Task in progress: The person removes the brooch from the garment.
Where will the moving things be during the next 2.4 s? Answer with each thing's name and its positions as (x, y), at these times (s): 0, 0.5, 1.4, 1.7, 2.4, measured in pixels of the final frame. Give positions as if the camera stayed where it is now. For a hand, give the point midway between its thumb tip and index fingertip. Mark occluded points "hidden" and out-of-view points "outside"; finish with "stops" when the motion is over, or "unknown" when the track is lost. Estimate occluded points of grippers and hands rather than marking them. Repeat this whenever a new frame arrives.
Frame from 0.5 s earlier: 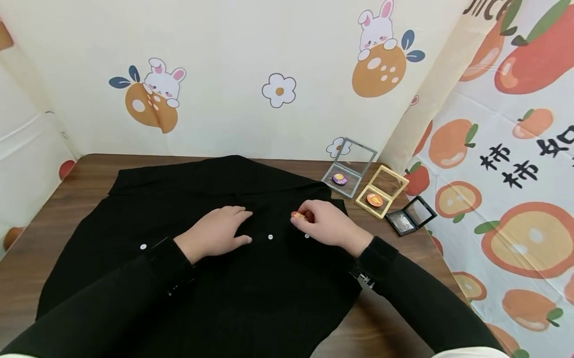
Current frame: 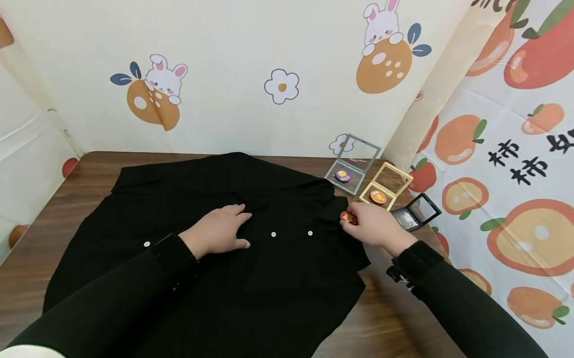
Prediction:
red-orange round brooch: (348, 218) (397, 211) (402, 215) (401, 217) hidden
right hand: (346, 220) (393, 213) (410, 226) (408, 226) unknown

